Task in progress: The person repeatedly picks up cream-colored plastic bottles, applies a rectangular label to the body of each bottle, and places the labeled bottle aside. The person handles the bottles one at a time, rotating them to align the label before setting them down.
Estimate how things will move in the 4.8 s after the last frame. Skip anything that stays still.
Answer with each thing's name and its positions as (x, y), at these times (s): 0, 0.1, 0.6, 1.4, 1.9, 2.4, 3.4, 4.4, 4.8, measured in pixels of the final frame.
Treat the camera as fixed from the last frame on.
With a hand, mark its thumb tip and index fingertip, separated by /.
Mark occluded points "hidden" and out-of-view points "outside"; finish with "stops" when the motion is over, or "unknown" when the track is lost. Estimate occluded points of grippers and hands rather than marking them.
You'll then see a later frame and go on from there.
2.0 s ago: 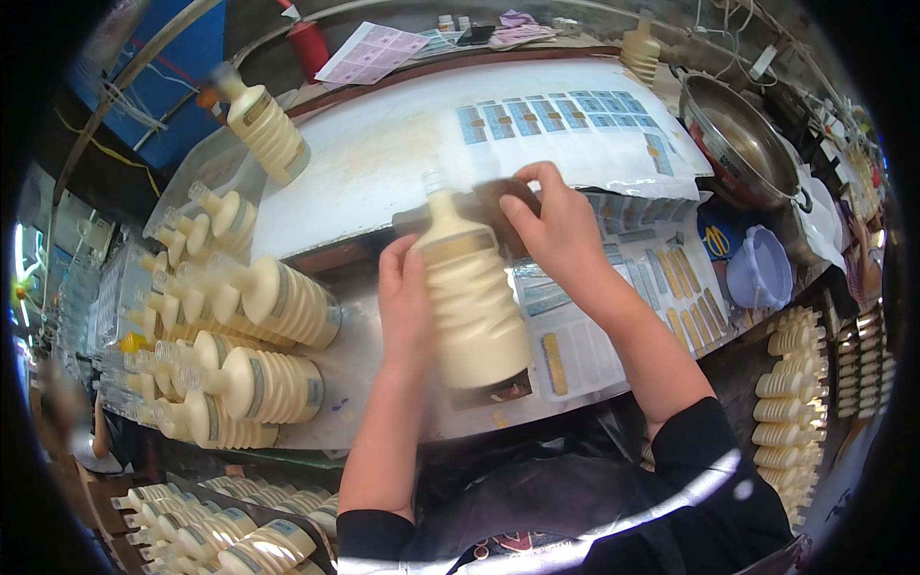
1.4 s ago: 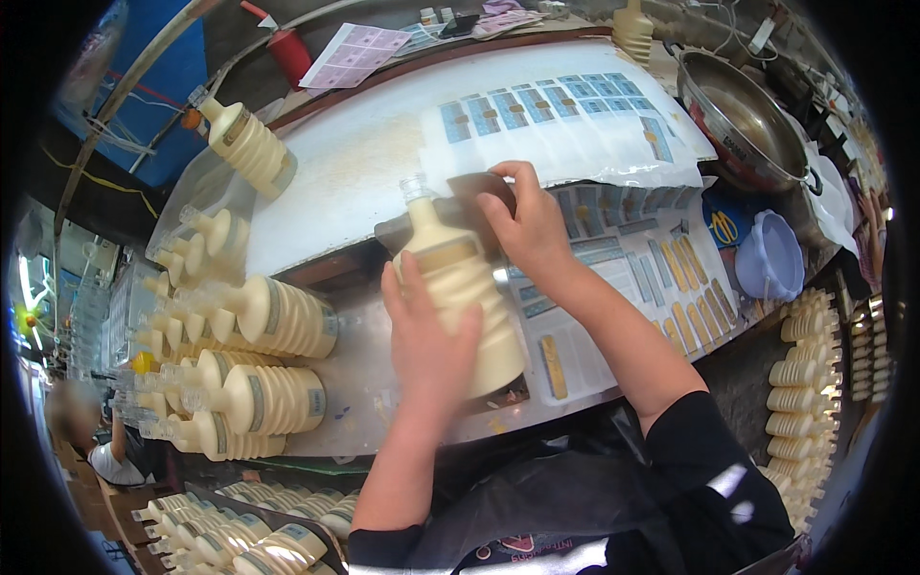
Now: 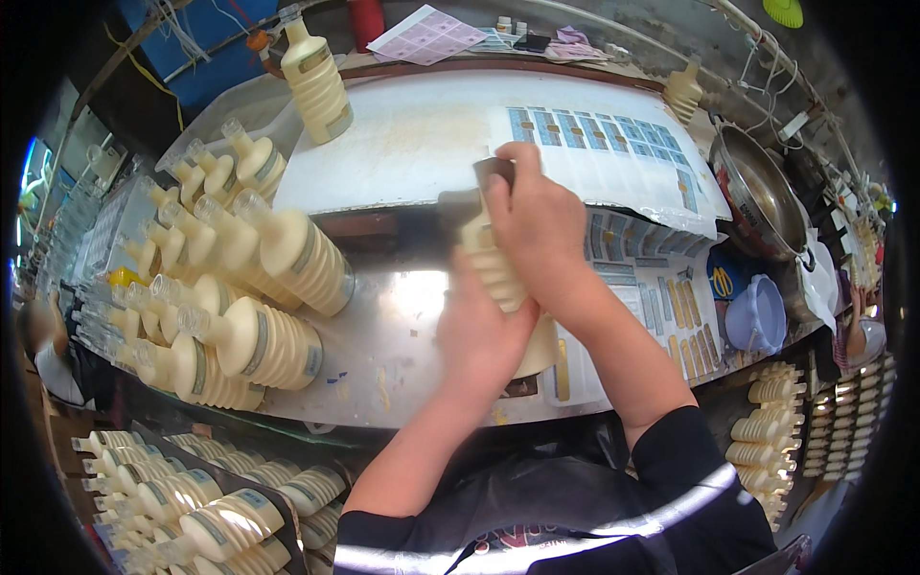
cream ribbed bottle with gold label: (503, 277) (499, 281) (501, 286) (491, 285) (499, 299) (496, 285) (496, 282) (493, 288) (483, 286)
brown rectangular squeegee: (494, 184) (469, 188) (530, 201) (526, 213) (467, 201) (536, 203) (537, 277) (457, 213) (597, 240)
left hand: (538, 294)/(457, 250) (537, 293)/(461, 248) (468, 233)/(470, 237) (437, 233)/(471, 233) (453, 227)/(482, 221) (452, 232)/(469, 233) (510, 291)/(437, 239) (494, 281)/(440, 237) (492, 291)/(431, 247)
right hand: (496, 178)/(505, 158) (473, 188)/(481, 166) (536, 190)/(547, 171) (535, 198)/(539, 181) (468, 213)/(473, 185) (543, 192)/(552, 175) (527, 231)/(524, 217) (472, 238)/(474, 220) (608, 210)/(601, 219)

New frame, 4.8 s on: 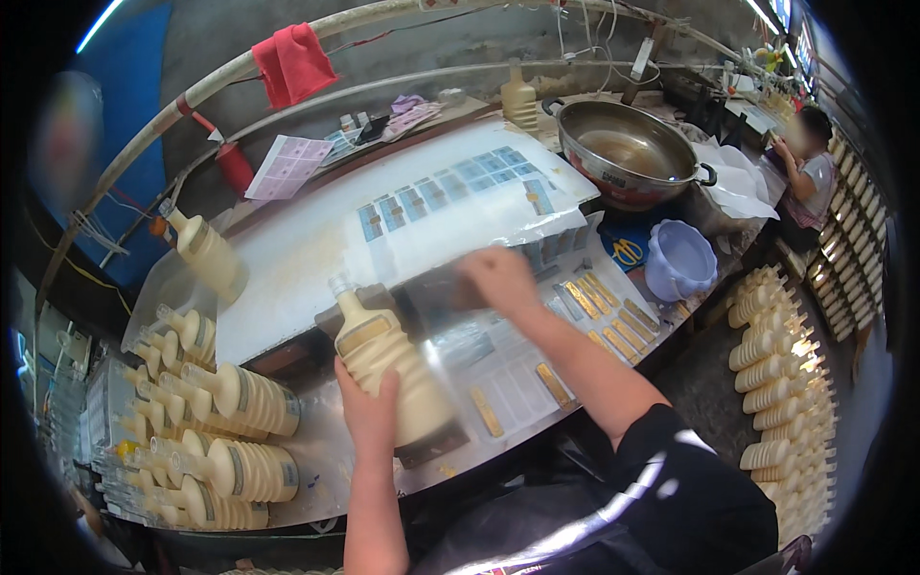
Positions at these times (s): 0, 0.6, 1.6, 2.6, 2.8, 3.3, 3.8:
brown rectangular squeegee: (469, 289) (575, 271) (556, 328) (512, 481) (514, 470) (478, 489) (493, 471)
blue and gold rectangular label: (538, 197) (536, 197) (497, 306) (421, 451) (417, 440) stops
left hand: (392, 374)/(338, 356) (391, 393)/(346, 369) (433, 402)/(401, 387) (396, 439)/(399, 429) (395, 433)/(398, 427) (414, 438)/(403, 437) (401, 440)/(392, 448)
right hand: (464, 260)/(467, 268) (558, 233)/(539, 208) (513, 287)/(515, 293) (447, 462)/(432, 410) (457, 431)/(436, 407) (426, 466)/(425, 404) (440, 434)/(436, 429)

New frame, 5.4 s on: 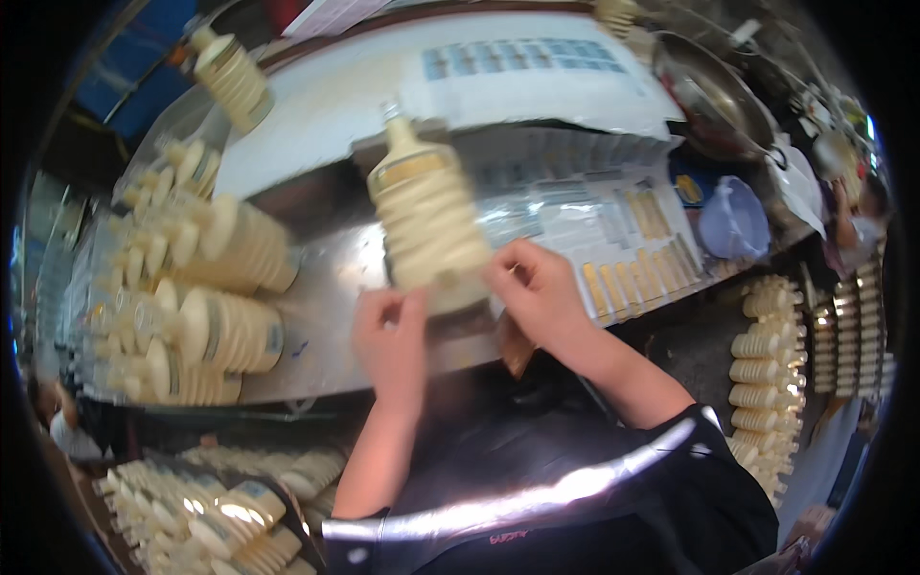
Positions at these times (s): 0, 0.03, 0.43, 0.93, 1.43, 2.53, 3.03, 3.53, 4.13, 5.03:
cream ribbed bottle with gold label: (424, 216) (424, 216) (418, 226) (410, 231) (419, 218) stops
brown rectangular squeegee: (516, 344) (518, 340) (716, 195) (746, 226) (716, 250) (526, 323) (514, 329) (520, 324) (518, 335) (522, 335)
blue and gold rectangular label: (448, 280) (451, 279) (671, 145) (726, 203) (683, 184) (447, 284) stops
left hand: (416, 290)/(409, 303) (415, 292)/(407, 305) (443, 312)/(392, 278) (415, 317)/(381, 288) (428, 315)/(393, 279) (409, 281)/(386, 261) (409, 285)/(388, 260) (409, 286)/(386, 261) (410, 286)/(386, 261) (410, 294)/(386, 260)
right hand: (482, 270)/(490, 274) (486, 265)/(493, 269) (694, 141)/(697, 158) (738, 205)/(748, 203) (703, 187)/(709, 190) (484, 260)/(476, 238) (465, 275)/(473, 241) (472, 260)/(478, 238) (466, 280)/(472, 251) (474, 279)/(471, 248)

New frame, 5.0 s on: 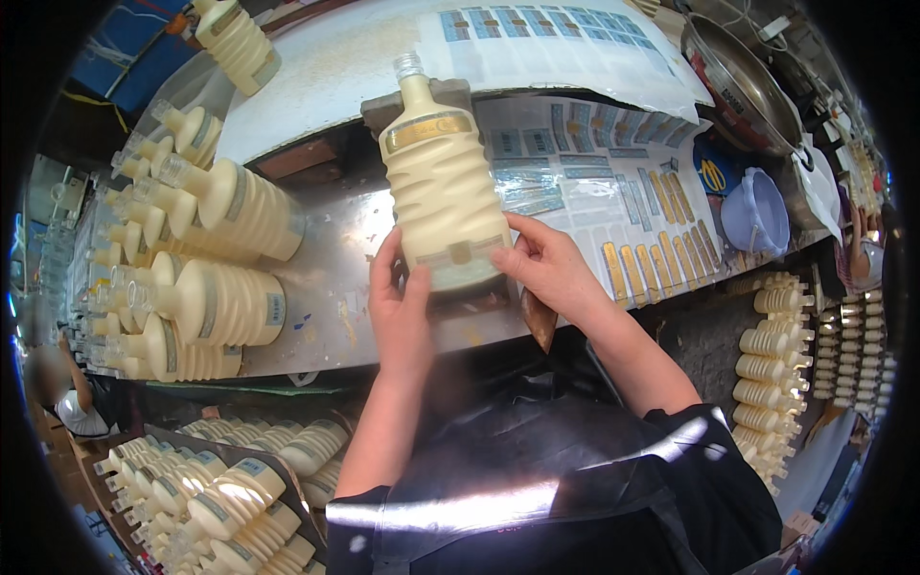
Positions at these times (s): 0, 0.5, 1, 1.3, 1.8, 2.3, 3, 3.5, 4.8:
brown rectangular squeegee: (539, 316) (567, 304) (567, 309) (557, 338) (546, 316) (537, 316) (538, 314) (539, 241) (526, 235)
blue and gold rectangular label: (460, 262) (472, 253) (470, 254) (437, 262) (452, 262) stops
left hand: (423, 267)/(399, 229) (456, 281)/(411, 241) (458, 282)/(409, 244) (430, 287)/(396, 243) (422, 287)/(394, 247) (415, 263)/(405, 242) (418, 263)/(406, 242) (437, 271)/(395, 234) (405, 258)/(393, 227)
right hand: (493, 254)/(490, 220) (536, 227)/(511, 231) (532, 252)/(506, 235) (529, 275)/(492, 242) (511, 249)/(493, 227) (489, 249)/(479, 235) (490, 249)/(480, 235) (529, 209)/(512, 203) (527, 238)/(538, 203)

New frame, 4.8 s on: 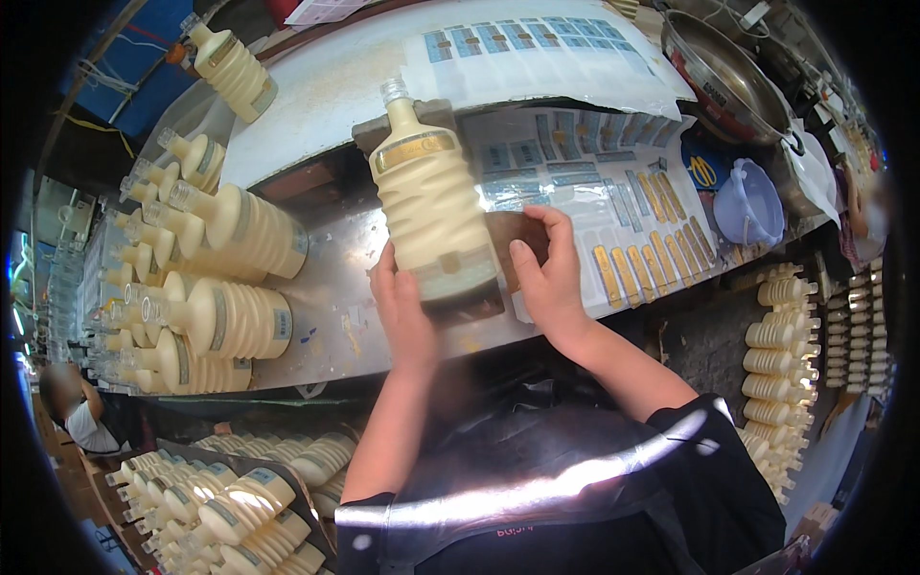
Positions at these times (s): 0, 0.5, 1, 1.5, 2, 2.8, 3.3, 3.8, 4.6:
brown rectangular squeegee: (515, 243) (468, 299) (463, 273) (473, 276) (481, 279) (491, 279) (510, 276) (512, 252) (513, 266)
blue and gold rectangular label: (451, 270) (460, 264) (470, 259) (475, 256) (457, 268) (441, 272) stops
left hand: (402, 271)/(390, 242) (440, 290)/(397, 247) (453, 286)/(410, 245) (450, 286)/(412, 244) (452, 294)/(406, 247) (397, 263)/(388, 241) (400, 266)/(385, 242) (390, 267)/(387, 243) (442, 299)/(393, 246)
right hand: (515, 246)/(525, 212) (486, 303)/(478, 295) (486, 302)/(468, 287) (463, 332)/(433, 311) (489, 268)/(496, 242) (496, 265)/(499, 239) (515, 260)/(516, 242) (513, 240)/(516, 219) (517, 251)/(518, 234)

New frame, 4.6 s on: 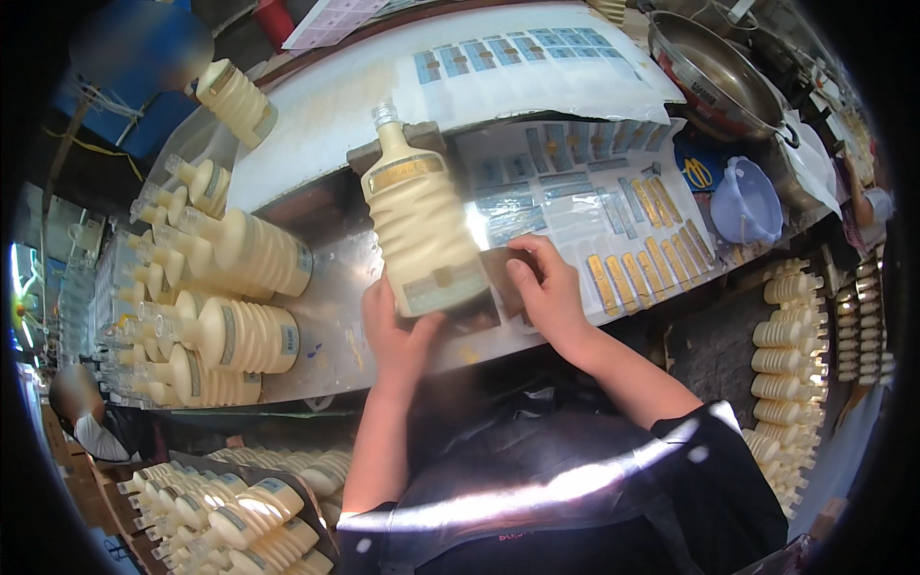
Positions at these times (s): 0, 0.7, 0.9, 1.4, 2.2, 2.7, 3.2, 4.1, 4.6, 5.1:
cream ribbed bottle with gold label: (421, 218) (414, 216) (412, 212) (412, 247) (260, 37) (267, 41) (272, 43) (278, 71) (410, 16) (410, 16)
brown rectangular squeegee: (507, 279) (459, 266) (483, 276) (529, 260) (631, 266) (631, 265) (624, 268) (760, 352) (735, 478) (751, 460)
blue and gold rectangular label: (443, 285) (438, 294) (438, 291) (469, 314) hidden hidden hidden hidden hidden hidden
left hand: (440, 313)/(392, 263) (396, 286)/(377, 248) (371, 202)/(370, 185) (398, 165)/(397, 164) (254, 33)/(226, 48) (261, 34)/(233, 51) (275, 26)/(240, 45) (225, 55)/(205, 57) (319, 19)/(325, 11) (411, 103)/(412, 92)
right hand: (511, 264)/(512, 247) (458, 275)/(449, 251) (488, 266)/(487, 242) (531, 246)/(529, 226) (637, 265)/(637, 230) (635, 268)/(632, 237) (627, 269)/(625, 240) (773, 333)/(765, 330) (762, 465)/(767, 479) (773, 447)/(777, 458)

